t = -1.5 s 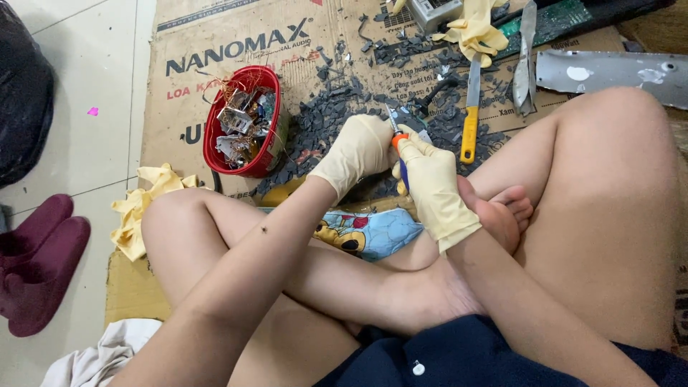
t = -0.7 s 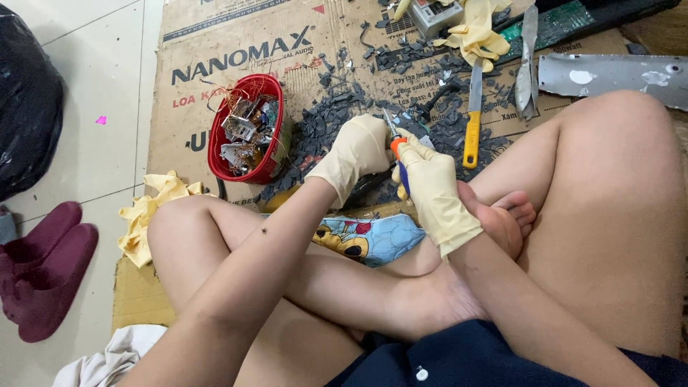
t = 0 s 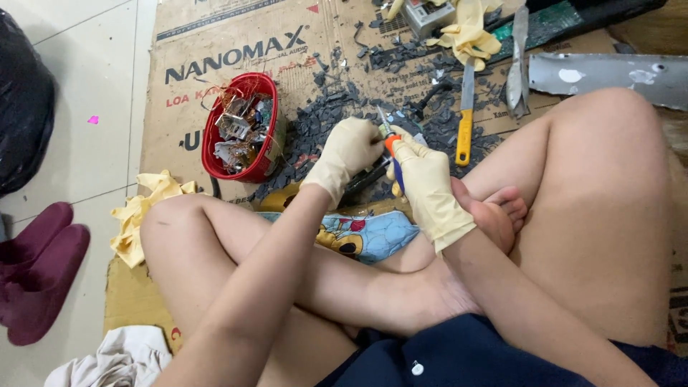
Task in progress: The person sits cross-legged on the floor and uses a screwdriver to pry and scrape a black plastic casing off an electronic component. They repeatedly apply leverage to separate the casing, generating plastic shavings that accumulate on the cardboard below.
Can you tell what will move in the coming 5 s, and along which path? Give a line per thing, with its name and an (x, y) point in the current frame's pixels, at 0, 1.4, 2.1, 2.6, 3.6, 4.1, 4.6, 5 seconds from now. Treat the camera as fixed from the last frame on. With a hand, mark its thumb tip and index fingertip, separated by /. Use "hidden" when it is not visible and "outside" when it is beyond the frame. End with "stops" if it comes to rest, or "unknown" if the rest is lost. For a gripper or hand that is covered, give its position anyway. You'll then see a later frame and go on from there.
orange and blue screwdriver: (393, 144) (405, 163) (401, 169) (404, 168) (429, 145) (413, 161) (403, 143) (388, 136)
electronic component with black plastic casing: (385, 157) (374, 154) stops
left hand: (380, 146)/(377, 145) (385, 180)/(362, 143) (387, 163)/(385, 149) (384, 157)/(384, 148) (373, 174)/(317, 127) (380, 185)/(347, 139) (381, 183)/(350, 142) (381, 186)/(356, 150)
right hand: (400, 139)/(398, 136) (401, 168)/(404, 156) (393, 173)/(396, 157) (399, 174)/(398, 155) (421, 160)/(423, 132) (413, 168)/(416, 156) (405, 146)/(412, 139) (387, 146)/(412, 137)

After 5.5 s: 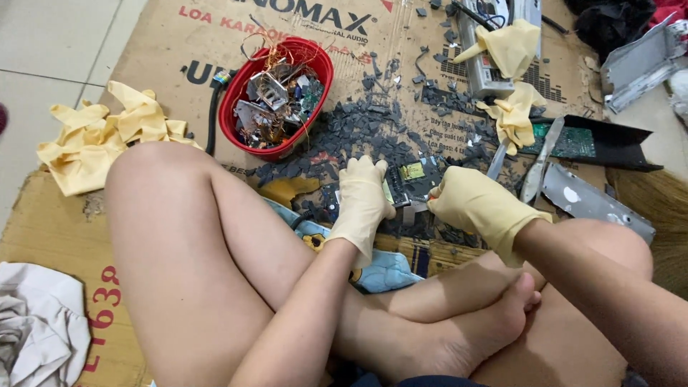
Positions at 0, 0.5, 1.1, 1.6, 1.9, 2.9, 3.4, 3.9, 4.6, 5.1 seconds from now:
orange and blue screwdriver: (433, 197) (433, 214) (435, 210) (436, 200) (435, 212) (436, 215) (442, 228) (430, 200) (426, 222) (429, 214)
right hand: (432, 197)/(445, 207) (425, 215)/(434, 206) (434, 214)/(438, 211) (434, 206)/(440, 201) (434, 219)/(436, 211) (437, 224)/(433, 210) (440, 236)/(440, 220) (426, 197)/(439, 204) (423, 231)/(426, 210) (429, 218)/(428, 203)

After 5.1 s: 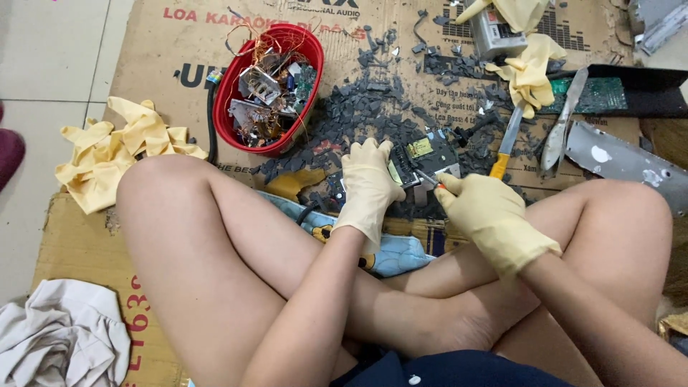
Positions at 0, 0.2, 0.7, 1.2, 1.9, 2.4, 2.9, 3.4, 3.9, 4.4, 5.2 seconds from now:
orange and blue screwdriver: (441, 187) (438, 189) (441, 188) (432, 183) (429, 188) (434, 181) (428, 185) (428, 189) (437, 184) (426, 180) (436, 193)
left hand: (398, 197)/(389, 154) (396, 195)/(388, 157) (398, 195)/(389, 153) (398, 196)/(389, 152) (396, 196)/(386, 152) (399, 195)/(388, 155) (396, 194)/(388, 151) (395, 191)/(388, 156) (396, 190)/(387, 158) (396, 190)/(388, 157) (399, 204)/(371, 144)
right hand: (440, 192)/(439, 176) (438, 197)/(436, 175) (439, 189)/(440, 180) (428, 184)/(436, 190) (424, 193)/(430, 184) (433, 181)/(435, 176) (428, 189)/(433, 176) (427, 197)/(431, 176) (434, 190)/(436, 174) (426, 187)/(430, 161) (440, 213)/(437, 176)

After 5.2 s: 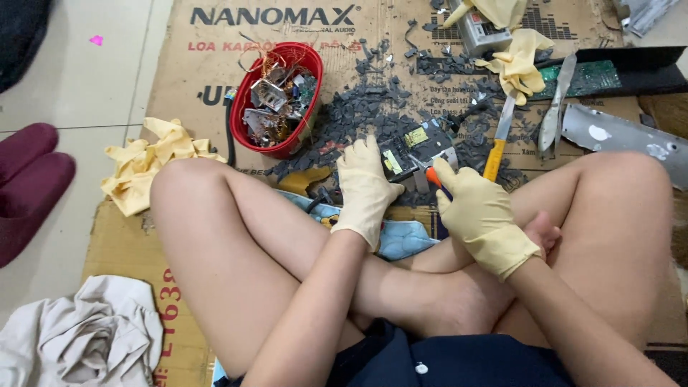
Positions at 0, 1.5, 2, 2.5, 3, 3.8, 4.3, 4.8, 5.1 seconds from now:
orange and blue screwdriver: (433, 176) (439, 157) (437, 159) (440, 177) (435, 166) (421, 173) (416, 178) (411, 178) (413, 184)
left hand: (402, 193)/(370, 139) (390, 191)/(370, 148) (390, 188)/(371, 147) (389, 187)/(372, 154) (387, 191)/(370, 153) (401, 181)/(369, 148) (401, 184)/(375, 150) (401, 179)/(378, 145) (399, 182)/(375, 150)
right hand: (439, 195)/(433, 161) (447, 169)/(437, 139) (442, 162)/(434, 144) (443, 182)/(447, 164) (447, 158)/(439, 164) (421, 183)/(422, 164) (416, 184)/(422, 171) (413, 189)/(418, 165) (412, 192)/(419, 172)

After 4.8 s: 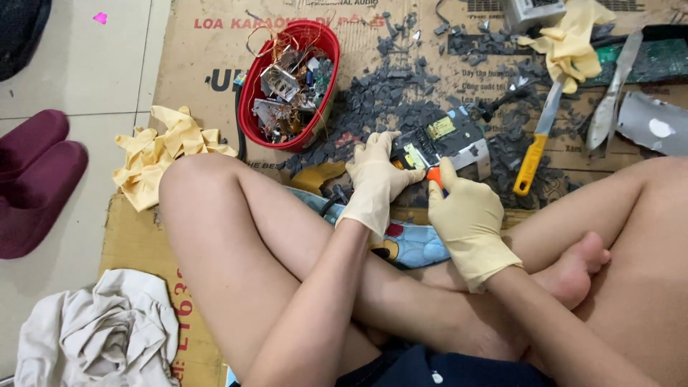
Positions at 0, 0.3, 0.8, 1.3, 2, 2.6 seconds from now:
orange and blue screwdriver: (434, 175) (437, 181) (436, 181) (436, 185) stops
left hand: (424, 175)/(400, 136) (421, 179)/(396, 142) (422, 178)/(397, 142) (420, 175)/(393, 143) (408, 143)/(413, 134) (359, 101)/(364, 84)
right hand: (436, 188)/(444, 161) (434, 191)/(444, 169) (430, 185)/(442, 172) (433, 204)/(437, 210) (429, 207)/(431, 214) (425, 209)/(430, 213)

